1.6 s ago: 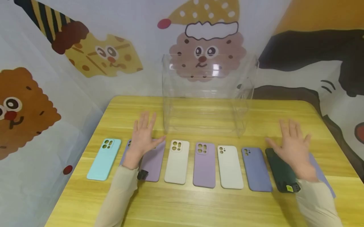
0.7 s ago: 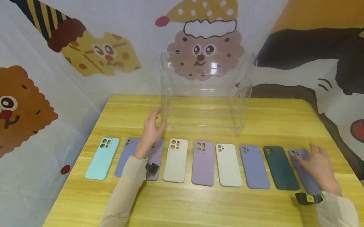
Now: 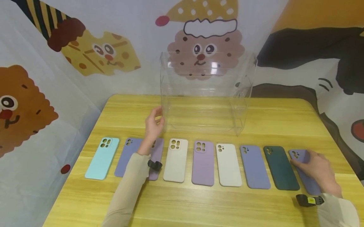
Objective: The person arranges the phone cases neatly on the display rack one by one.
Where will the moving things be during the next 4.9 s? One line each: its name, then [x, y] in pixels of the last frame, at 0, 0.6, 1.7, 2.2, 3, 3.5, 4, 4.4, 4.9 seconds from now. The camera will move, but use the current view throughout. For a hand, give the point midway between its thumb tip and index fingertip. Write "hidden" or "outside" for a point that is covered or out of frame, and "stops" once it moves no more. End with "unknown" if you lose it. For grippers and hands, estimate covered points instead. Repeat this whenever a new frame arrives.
lavender blue phone case: [307, 172] [307, 169] [286, 146] [268, 133] [234, 116] [211, 101] [190, 80] [186, 65] [183, 62]
right hand: [304, 158] [307, 154] [290, 131] [269, 119] [236, 100] [211, 85] [191, 63] [188, 48] [184, 48]

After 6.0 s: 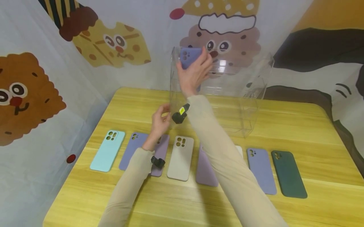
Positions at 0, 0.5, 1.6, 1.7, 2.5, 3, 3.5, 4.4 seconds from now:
right hand: [192, 53] [196, 51] [205, 84] [205, 88] [214, 121] [229, 136] [251, 146] [286, 155]

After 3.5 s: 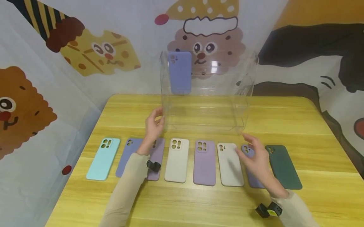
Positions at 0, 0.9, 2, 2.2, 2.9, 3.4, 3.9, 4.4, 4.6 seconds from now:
dark green phone case: [284, 166] [284, 166] [281, 167] [281, 167] [283, 165] [284, 158] [278, 150] [267, 138] [264, 133]
right hand: [243, 143] [277, 150] [281, 156] [280, 157] [284, 155] [287, 148] [281, 139] [270, 127] [267, 122]

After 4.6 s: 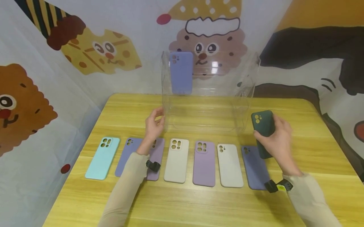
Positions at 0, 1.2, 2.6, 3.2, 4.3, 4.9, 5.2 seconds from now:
dark green phone case: [264, 134] [228, 100] [212, 66] [210, 72] stops
right hand: [267, 123] [230, 88] [217, 53] [214, 59] [215, 60] [216, 74] [216, 86]

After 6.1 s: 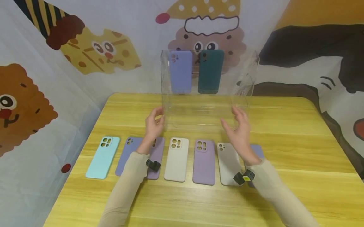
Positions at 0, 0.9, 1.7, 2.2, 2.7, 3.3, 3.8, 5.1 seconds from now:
lavender blue phone case: [258, 158] [258, 158] [255, 165] [256, 166] [258, 164] [261, 153] [259, 142] [242, 78]
right hand: [229, 113] [251, 137] [251, 149] [250, 151] [254, 148] [258, 137] [258, 126] [248, 57]

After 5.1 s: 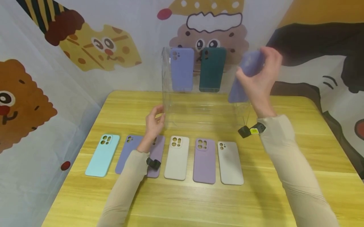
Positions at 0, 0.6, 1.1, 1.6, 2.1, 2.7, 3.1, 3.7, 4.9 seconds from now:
lavender blue phone case: [246, 77] [243, 57] [242, 61] [239, 66] [238, 70] stops
right hand: [251, 55] [249, 36] [247, 42] [243, 49] [240, 53] [240, 53] [243, 56] [241, 71] [230, 127]

